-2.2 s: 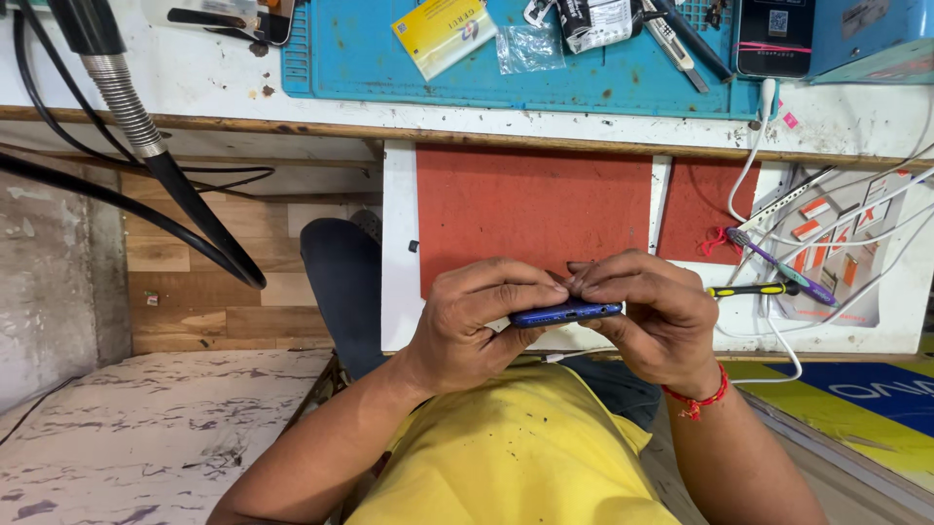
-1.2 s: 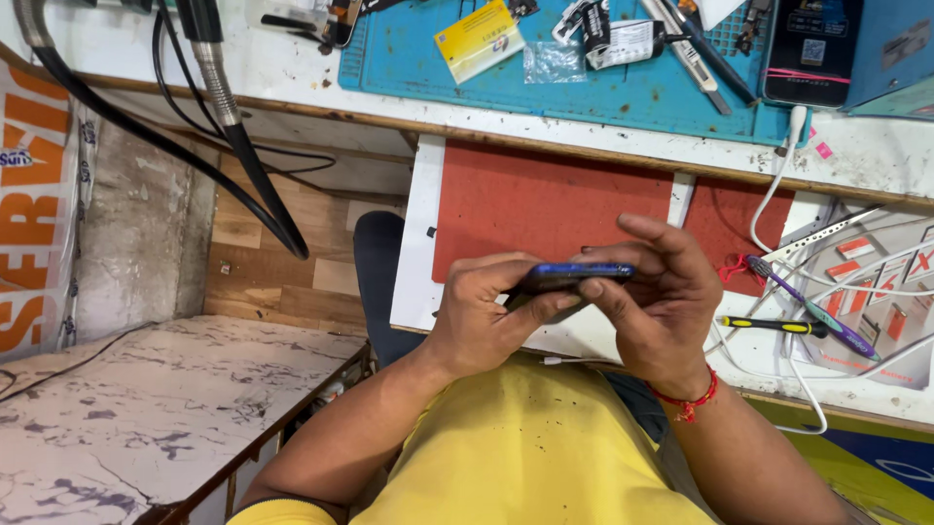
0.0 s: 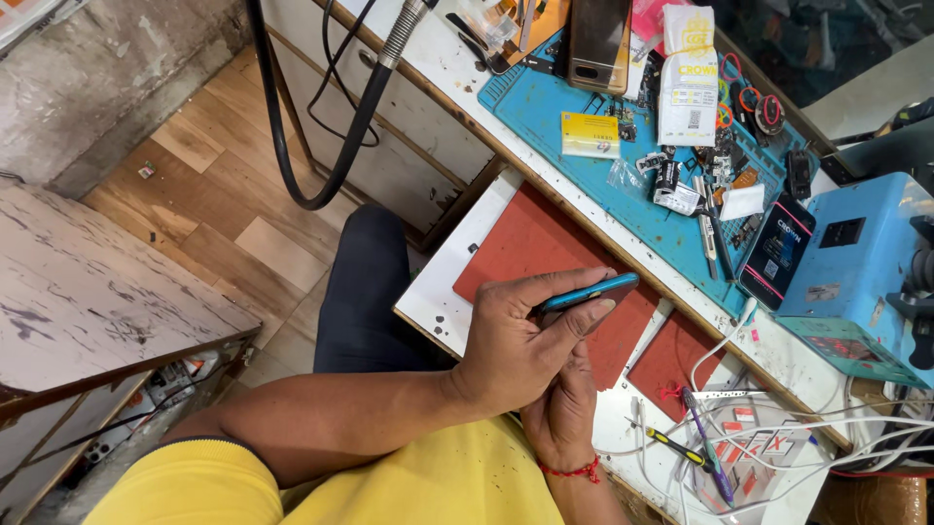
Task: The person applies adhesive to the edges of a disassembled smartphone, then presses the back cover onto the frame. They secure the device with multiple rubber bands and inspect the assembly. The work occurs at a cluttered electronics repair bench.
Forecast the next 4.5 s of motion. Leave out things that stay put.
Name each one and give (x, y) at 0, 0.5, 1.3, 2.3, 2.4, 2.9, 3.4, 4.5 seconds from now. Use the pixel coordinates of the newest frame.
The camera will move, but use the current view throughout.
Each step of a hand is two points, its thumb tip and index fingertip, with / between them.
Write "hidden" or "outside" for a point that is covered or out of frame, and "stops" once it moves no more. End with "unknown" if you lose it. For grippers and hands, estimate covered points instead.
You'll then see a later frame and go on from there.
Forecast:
blue smartphone with black screen: (584, 300) (574, 303) (597, 317) (555, 301) (555, 301) (548, 305) (545, 307) (632, 348)
left hand: (599, 311)/(601, 274) (591, 296)/(594, 267) (542, 300)/(549, 264) (535, 289)/(546, 258) (534, 289)/(546, 257) (539, 271)/(544, 242) (536, 267)/(534, 232) (616, 360)/(621, 345)
right hand: (561, 341)/(557, 306) (561, 349)/(559, 315) (640, 333)/(656, 317) (584, 335)/(575, 309) (582, 336)/(574, 309) (563, 347)/(551, 318) (564, 353)/(547, 334) (648, 374)/(705, 339)

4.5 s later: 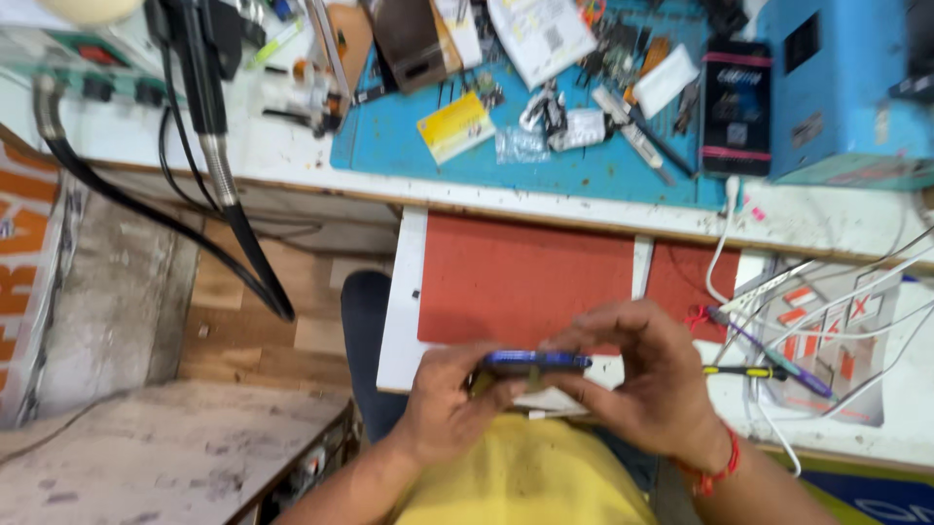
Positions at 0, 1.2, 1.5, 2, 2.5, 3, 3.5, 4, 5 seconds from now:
blue smartphone with black screen: (531, 366) (531, 348) (530, 339) (497, 343) (481, 338) (535, 370) (451, 366) (395, 339) (478, 396)
orange rubber band: hidden hidden hidden hidden hidden (519, 323) (569, 320) (522, 359) (507, 367)
left hand: (525, 384)/(529, 362) (536, 323)/(548, 320) (534, 329)/(539, 322) (505, 349)/(504, 326) (483, 341)/(485, 329) (524, 377)/(532, 353) (461, 367)/(468, 339) (421, 328)/(430, 308) (505, 392)/(509, 370)
right hand: (558, 384)/(586, 328) (555, 312)/(576, 270) (566, 308)/(578, 264) outside outside (543, 324)/(536, 322) (665, 349)/(656, 321) (646, 524)/(602, 421) (526, 400)/(508, 344)

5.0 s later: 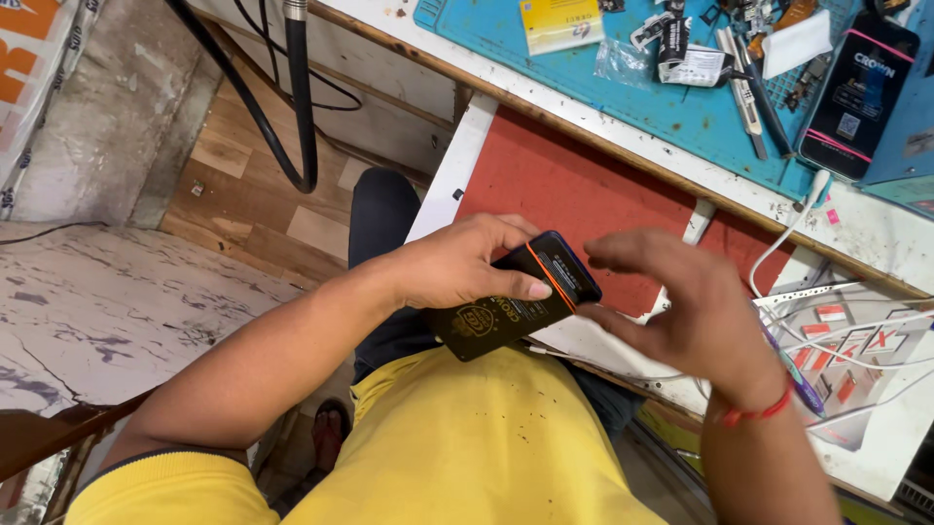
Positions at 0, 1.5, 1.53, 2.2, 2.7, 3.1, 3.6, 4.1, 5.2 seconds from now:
blue smartphone with black screen: (511, 298) (565, 314) (565, 314) (554, 282) (577, 269) (587, 267) (565, 258) (575, 223) (524, 240)
orange rubber band: (550, 276) (581, 310) (581, 309) (501, 243) (533, 303) (551, 309) (534, 310) (543, 267) (521, 281)
left hand: (545, 297)/(547, 281) (558, 337)/(531, 313) (558, 336)/(532, 313) (525, 256)/(513, 212) (561, 281)/(569, 257) (594, 265)/(592, 257) (593, 231)/(578, 237) (586, 209)/(580, 207) (526, 216)/(533, 214)
right hand: (571, 307)/(574, 241) (628, 314)/(589, 287) (617, 323)/(587, 289) (592, 305)/(593, 252) (609, 272)/(640, 214) (623, 260)/(638, 221) (610, 225)/(615, 197) (672, 158)/(682, 124) outside

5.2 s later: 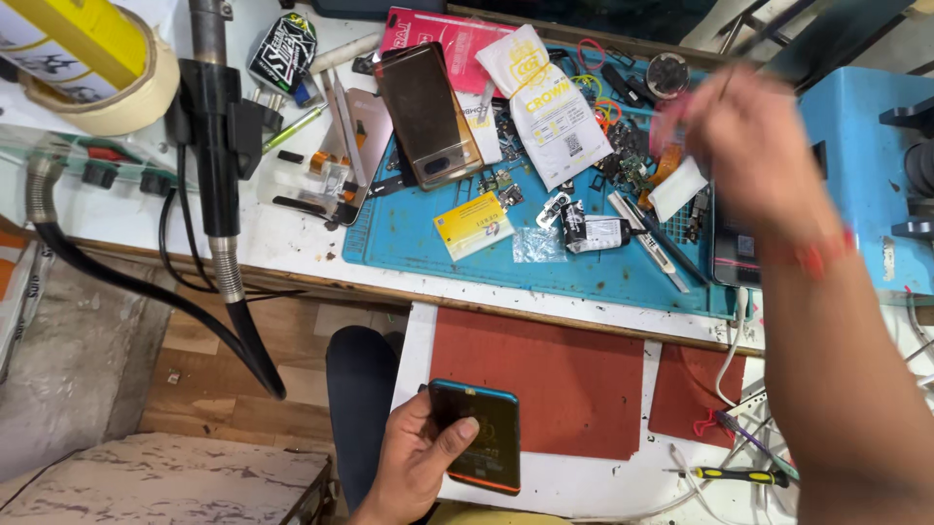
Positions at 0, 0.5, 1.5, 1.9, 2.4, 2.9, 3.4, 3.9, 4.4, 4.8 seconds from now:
blue smartphone with black screen: (477, 436) (552, 508) (437, 457) (550, 516) outside outside outside (514, 511) (526, 461) (553, 459)
orange rubber band: (483, 483) outside (393, 518) outside outside outside outside outside (578, 519) (575, 415)
pink rubber band: (668, 124) (637, 250) (570, 523) (551, 512) (528, 501) (534, 505) (571, 519) (536, 460) (476, 419) (527, 520)
left hand: (472, 416)/(481, 401) (540, 496)/(555, 447) (453, 441)/(457, 420) outside/(539, 507) (526, 522)/(529, 496) (529, 524)/(534, 493) outside (527, 486)/(533, 484) (509, 456)/(493, 394) (535, 475)/(545, 456)
right hand: (691, 108)/(679, 129) (579, 455)/(568, 445) outside outside/(551, 451) outside/(561, 494) (568, 520)/(562, 479) (530, 474)/(549, 484) (587, 476)/(570, 463) (567, 487)/(577, 423) (606, 256)/(590, 239)

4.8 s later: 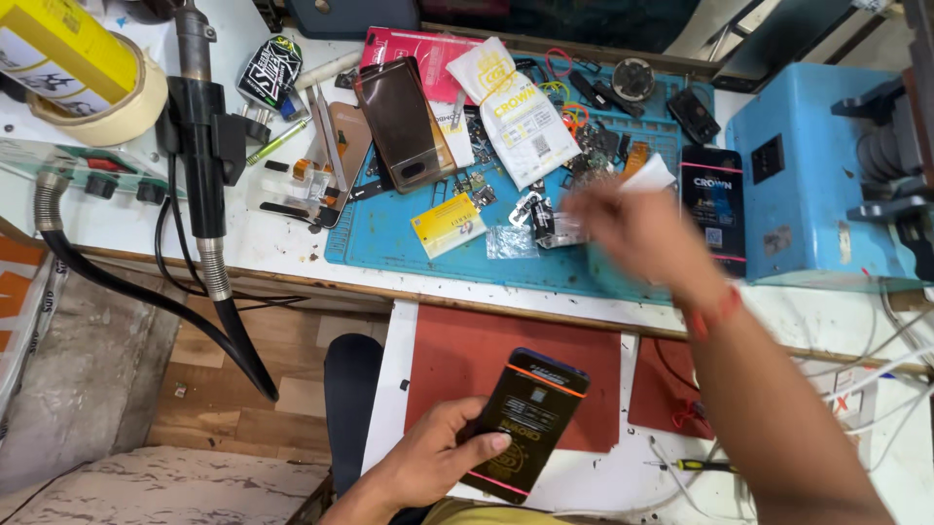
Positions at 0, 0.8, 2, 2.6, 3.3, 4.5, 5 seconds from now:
blue smartphone with black screen: (524, 424) (472, 416) (525, 433) (467, 408) (520, 518) (550, 466) (536, 480)
orange rubber band: (546, 382) (477, 371) (530, 379) (496, 356) hidden (576, 427) (543, 438)
pink rubber band: (498, 483) (446, 480) (518, 513) (429, 474) hidden hidden outside
pink rubber band: hidden hidden hidden (514, 487) (529, 520) (548, 477) (527, 492)
left hand: (505, 438)/(518, 423) (448, 427)/(465, 397) (503, 458)/(524, 428) (454, 420)/(472, 410) outside/(526, 510) outside/(521, 478) (527, 512)/(509, 450)
right hand: (569, 223)/(554, 208) (572, 69)/(572, 68) (560, 413)/(544, 408) outside (542, 519)/(534, 475) (609, 425)/(596, 387) (582, 456)/(579, 407)

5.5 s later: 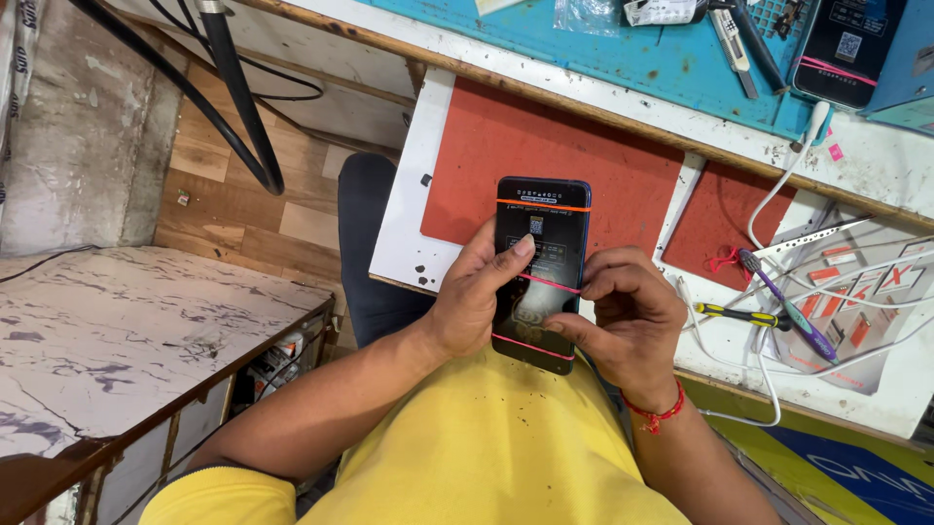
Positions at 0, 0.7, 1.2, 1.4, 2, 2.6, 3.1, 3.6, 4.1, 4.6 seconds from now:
blue smartphone with black screen: (540, 274) (484, 221) (484, 200) (511, 194) (444, 252) (535, 248) (514, 205) (573, 246) (542, 194) (528, 175)
orange rubber band: (543, 204) (473, 157) (478, 141) (508, 125) (444, 173) (563, 189) (472, 146) (494, 251) (542, 268) (532, 246)
pink rubber band: (531, 347) (494, 291) (493, 265) (518, 268) (439, 326) (501, 325) (554, 263) (658, 244) (543, 119) (525, 108)
pink rubber band: (549, 283) (499, 229) (503, 208) (531, 205) (455, 260) (549, 272) (528, 192) (575, 246) (556, 204) (545, 186)
orange rubber band: hidden outside outside (654, 99) (673, 253) (633, 242) (517, 200) (588, 240) (524, 190) (512, 174)
left hand: (524, 241)/(546, 223) (477, 204)/(491, 195) (482, 190)/(492, 182) (506, 182)/(521, 166) (453, 231)/(467, 210) (544, 227)/(550, 209) (502, 181)/(496, 156) (452, 208)/(533, 222) (539, 177)/(554, 168) (529, 162)/(541, 155)
right hand: (553, 320)/(587, 290) outside outside (676, 86)/(663, 84) outside (736, 245)/(676, 209) (584, 280)/(586, 272) (639, 212)/(628, 188) outside outside

